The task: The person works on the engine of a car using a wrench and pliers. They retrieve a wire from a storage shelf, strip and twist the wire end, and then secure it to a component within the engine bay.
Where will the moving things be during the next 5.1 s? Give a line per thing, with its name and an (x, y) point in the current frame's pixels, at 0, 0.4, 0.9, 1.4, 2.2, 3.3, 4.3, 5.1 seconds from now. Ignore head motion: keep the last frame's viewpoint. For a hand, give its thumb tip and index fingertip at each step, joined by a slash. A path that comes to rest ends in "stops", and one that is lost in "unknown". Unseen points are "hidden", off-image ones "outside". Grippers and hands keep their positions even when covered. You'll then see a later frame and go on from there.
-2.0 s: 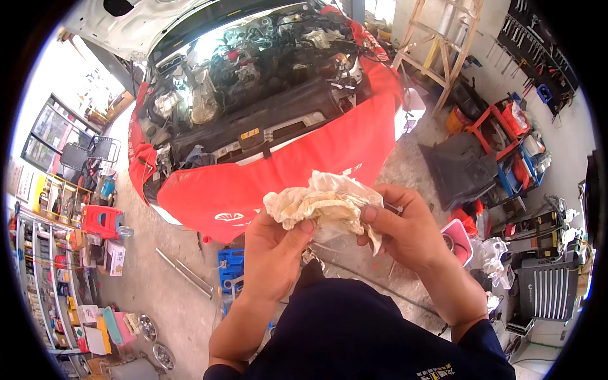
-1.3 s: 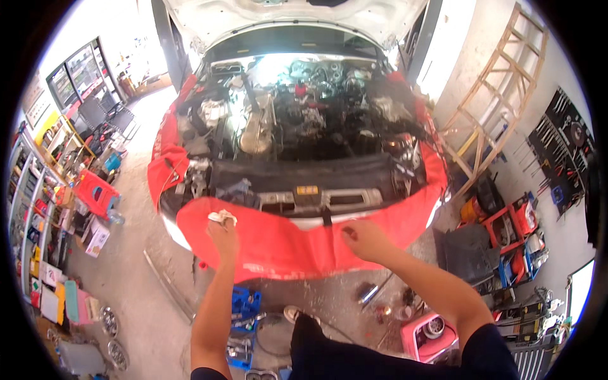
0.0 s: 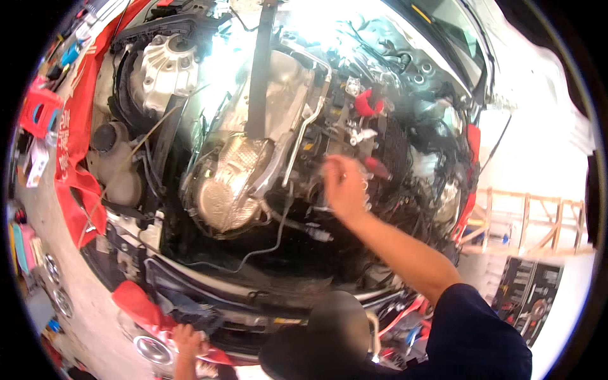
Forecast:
crumpled stained white rag: (202, 344) (197, 313) (193, 271) (196, 281) hidden hidden hidden hidden
small metal wrench: hidden (300, 188) (313, 200) (526, 67) (346, 23) hidden (341, 67) hidden
left hand: (204, 342)/(196, 341) (198, 322)/(193, 322) (212, 263)/(193, 276) (212, 281)/(204, 281) (252, 69)/(230, 75) (343, 71)/(336, 68) (342, 74)/(343, 73) (345, 79)/(348, 80)
right hand: (329, 166)/(331, 162) (304, 180)/(300, 166) (322, 173)/(315, 165) (536, 61)/(527, 54) (351, 29)/(350, 23) (352, 67)/(346, 65) (344, 66)/(335, 61) (339, 67)/(327, 59)

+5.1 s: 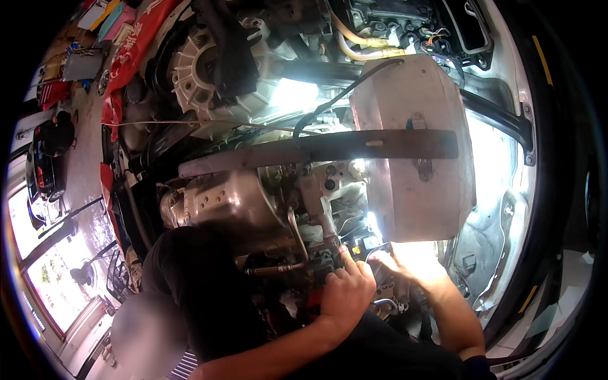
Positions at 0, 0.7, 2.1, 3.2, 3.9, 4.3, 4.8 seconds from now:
small metal wrench: hidden hidden hidden hidden (364, 247) (359, 235) (353, 231)
left hand: (353, 270)/(350, 276) (364, 267)/(361, 272) (358, 278)/(356, 261) (350, 231)/(350, 218) (350, 226)/(349, 218) (353, 228)/(352, 216) (339, 260)/(336, 258)
right hand: (371, 254)/(384, 229) (376, 252)/(381, 218) (364, 247)/(379, 219) (348, 279)/(357, 280) (386, 248)/(378, 240) (381, 232)/(376, 219) (370, 218)/(358, 202)

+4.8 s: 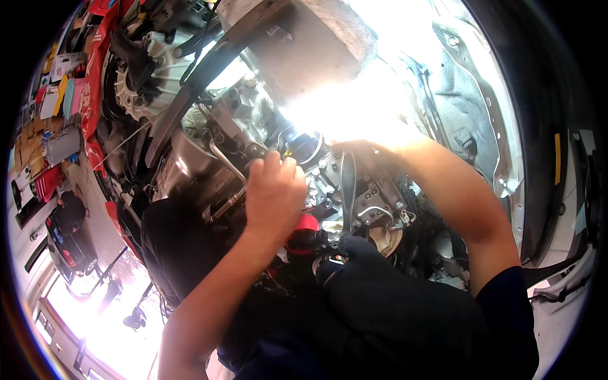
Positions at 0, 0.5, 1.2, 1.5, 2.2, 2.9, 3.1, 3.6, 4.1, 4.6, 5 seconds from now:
small metal wrench: (313, 152) (316, 150) (309, 161) (313, 159) hidden hidden (310, 166) (311, 150) (312, 150) (315, 167) hidden
left hand: (300, 182)/(294, 179) (301, 160)/(298, 162) (293, 162)/(294, 158) (300, 156)/(295, 160) (298, 176)/(300, 169) (296, 176)/(293, 178) (293, 168)/(290, 169) (286, 161)/(287, 160) (281, 162)/(286, 159) (293, 176)/(292, 174) (297, 180)/(295, 178)
right hand: (324, 132)/(307, 123) (331, 143)/(307, 117) (332, 174)/(315, 152) (337, 169)/(326, 158) (334, 175)/(317, 160) (329, 164)/(322, 158) (328, 165)/(316, 156) (334, 148)/(328, 139) (335, 150)/(333, 147) (329, 158)/(326, 155) (332, 160)/(330, 155)

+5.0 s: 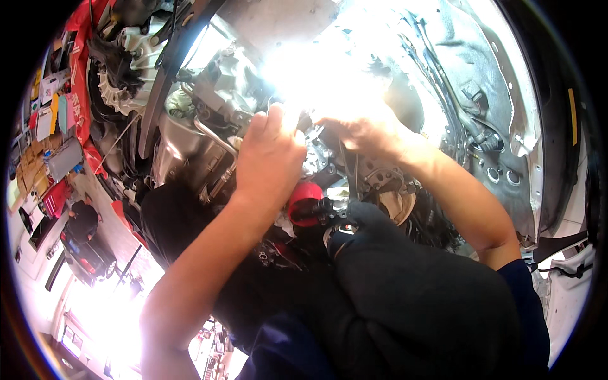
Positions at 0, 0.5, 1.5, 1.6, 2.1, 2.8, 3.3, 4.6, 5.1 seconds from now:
left hand: (293, 147)/(290, 146) (289, 149)/(286, 145) (275, 128)/(279, 128) (275, 128)/(278, 129) (279, 127)/(281, 120) (281, 120)/(281, 115) (283, 123)/(281, 114) (281, 127)/(278, 122) (287, 126)/(282, 125)
right hand: (329, 121)/(325, 116) (321, 120)/(317, 116) (312, 110)/(313, 109) (312, 110)/(313, 109) (313, 107)/(314, 106) (312, 105)/(310, 105) (309, 109)/(315, 109) (322, 111)/(324, 114) (332, 111)/(328, 111)

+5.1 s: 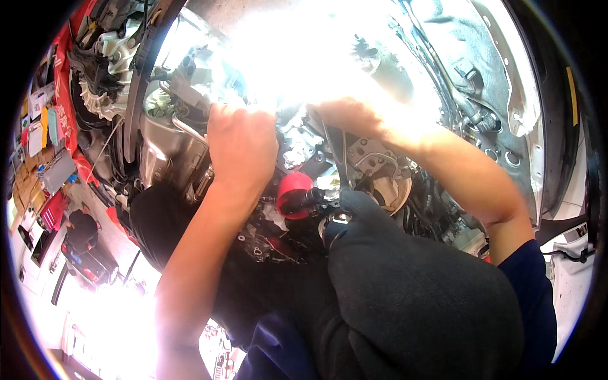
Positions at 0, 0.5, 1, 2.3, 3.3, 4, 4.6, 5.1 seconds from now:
left hand: (271, 115)/(266, 114) (275, 111)/(269, 120) (261, 116)/(265, 123) (272, 122)/(271, 126) (265, 115)/(264, 117) (269, 120)/(268, 113) stops
right hand: (318, 96)/(314, 96) (310, 102)/(309, 101) (280, 93)/(272, 88) (284, 118)/(271, 82) (282, 98)/(272, 89) (296, 88)/(281, 77) (270, 40)/(248, 25) (286, 48)/(267, 30)

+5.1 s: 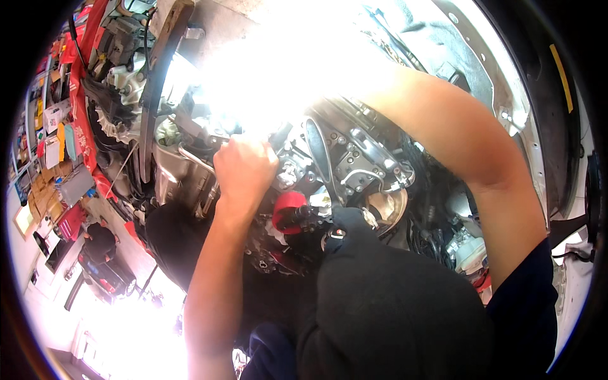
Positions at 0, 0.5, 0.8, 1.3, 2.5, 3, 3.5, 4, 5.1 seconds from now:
crumpled stained white rag: hidden hidden hidden hidden (272, 166) (263, 175) (263, 177) (259, 181) (254, 176)
left hand: (263, 141)/(261, 136) (274, 126)/(263, 131) (264, 130)/(262, 132) (264, 127)/(263, 135) (257, 131)/(261, 156) (251, 137)/(252, 161) (250, 140)/(244, 164) (249, 143)/(242, 166) (256, 144)/(257, 165)
right hand: (275, 77)/(257, 61) (277, 81)/(260, 64) (269, 91)/(252, 74) (288, 69)/(274, 50) (274, 125)/(265, 109) (280, 136)/(276, 122) (283, 135)/(261, 117) (277, 135)/(262, 135) (285, 143)/(268, 121)

